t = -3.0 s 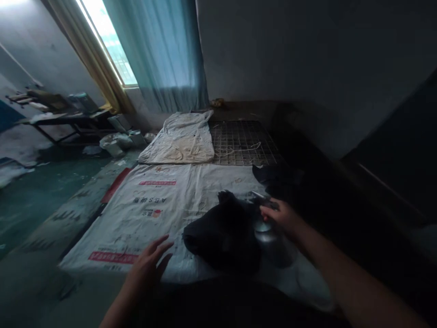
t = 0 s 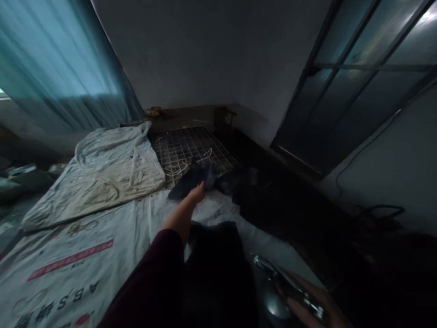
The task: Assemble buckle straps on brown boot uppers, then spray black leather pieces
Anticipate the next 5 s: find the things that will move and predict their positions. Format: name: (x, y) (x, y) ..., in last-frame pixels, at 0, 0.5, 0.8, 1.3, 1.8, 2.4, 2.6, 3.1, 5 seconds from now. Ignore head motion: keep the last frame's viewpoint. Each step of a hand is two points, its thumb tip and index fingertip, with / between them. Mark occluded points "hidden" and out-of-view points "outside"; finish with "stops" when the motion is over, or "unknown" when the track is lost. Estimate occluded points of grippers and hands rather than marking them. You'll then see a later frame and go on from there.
metal spray gun: hidden (247, 265) (226, 263) (250, 261) (299, 304) outside outside outside (263, 289)
black leather piece: (217, 266) (217, 266) (217, 266) (217, 266) (217, 266) (217, 266) (217, 266) (217, 266) (120, 191)
left hand: (209, 191)/(208, 185) (232, 295)/(221, 260) (231, 291)/(222, 261) (230, 291)/(221, 260) (208, 288)/(209, 266) outside outside outside (158, 185)/(155, 180)

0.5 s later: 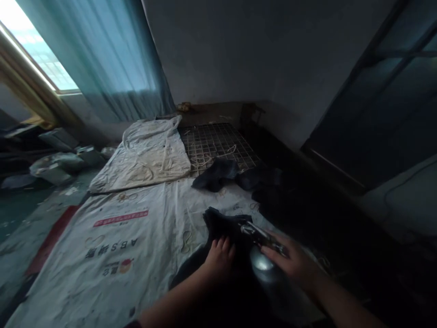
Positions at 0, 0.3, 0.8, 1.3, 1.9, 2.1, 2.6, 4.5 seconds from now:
metal spray gun: (262, 248) (243, 242) (265, 246) (310, 292) outside outside outside (274, 272)
black leather piece: (224, 246) (224, 246) (224, 246) (224, 246) (224, 246) (224, 246) (224, 246) (157, 171)
left hand: (242, 275)/(235, 245) (242, 271)/(236, 246) (241, 271)/(235, 245) (222, 262)/(224, 245) (171, 315)/(170, 295) outside outside (186, 170)/(184, 166)
right hand: (262, 246)/(254, 235) (239, 236)/(238, 240) (259, 237)/(255, 238) (308, 286)/(293, 276) outside/(306, 323) outside outside/(239, 323) (282, 270)/(275, 254)

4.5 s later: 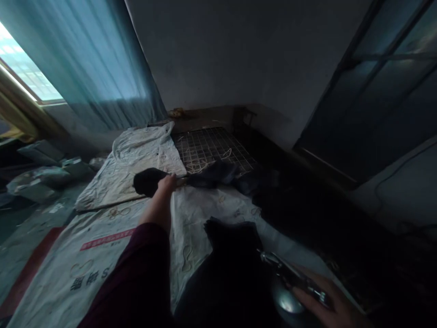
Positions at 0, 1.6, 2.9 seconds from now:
metal spray gun: (288, 288) outside (305, 308)
black leather piece: (152, 181) (171, 191) (171, 191)
left hand: (182, 178)/(180, 174) outside outside/(272, 322)
right hand: (297, 285)/(286, 266) outside (314, 301)/(296, 284)

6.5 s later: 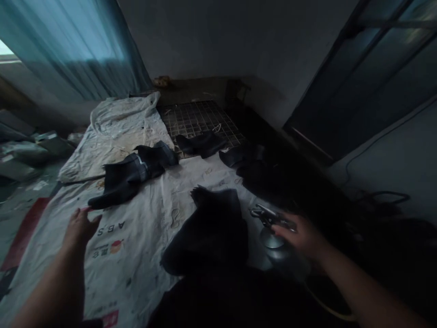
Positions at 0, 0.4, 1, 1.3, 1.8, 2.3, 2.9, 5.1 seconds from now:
metal spray gun: (272, 230) (292, 282) (229, 277) (216, 293) (257, 240) (280, 247) (295, 255) (282, 267)
black leather piece: (209, 231) (209, 231) (209, 231) (209, 231) (209, 231) (211, 226) (208, 222) (96, 199)
left hand: (98, 212)/(89, 207) (92, 241)/(81, 234) outside/(32, 323) outside (228, 274)/(228, 264) (217, 224)/(219, 224) (231, 245)/(230, 244) (82, 227)/(73, 224)
right hand: (272, 225)/(264, 218) (294, 283)/(277, 271) (227, 281)/(215, 275) (214, 295)/(211, 297) (261, 235)/(251, 225) (292, 249)/(280, 234) (312, 262)/(303, 248) (284, 266)/(271, 256)

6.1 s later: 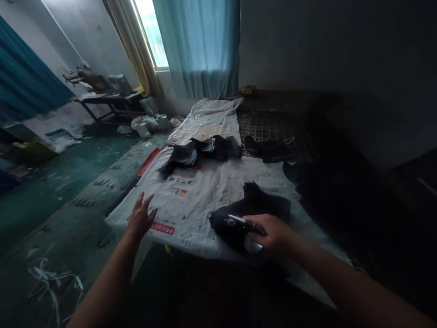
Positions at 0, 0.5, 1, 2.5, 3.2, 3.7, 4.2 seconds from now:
metal spray gun: (250, 232) (298, 242) (350, 263) (285, 209) (298, 210) (326, 260) (306, 259)
black leather piece: (249, 214) (249, 214) (254, 211) (141, 185) (147, 183) (148, 186) (148, 190)
left hand: (155, 207)/(153, 195) (248, 235)/(254, 233) (261, 236)/(263, 236) (151, 182)/(153, 184) (159, 192)/(160, 194) unknown
right hand: (252, 234)/(245, 236) (312, 245)/(300, 229) (371, 274)/(361, 260) (286, 204)/(282, 204) (301, 202)/(295, 202) (328, 257)/(316, 247) (310, 263)/(295, 249)

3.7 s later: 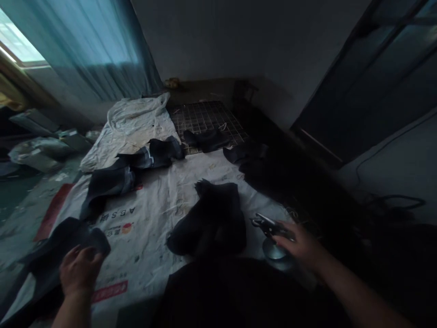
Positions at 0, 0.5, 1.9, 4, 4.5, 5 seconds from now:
metal spray gun: (273, 238) (260, 248) (282, 234) (244, 234) (250, 234) (255, 234)
black leather piece: (210, 220) (210, 220) hidden (100, 287) (96, 287) (88, 297)
right hand: (274, 235)/(264, 229) (263, 251)/(250, 242) (292, 236)/(283, 223) (251, 229)/(248, 223) unknown

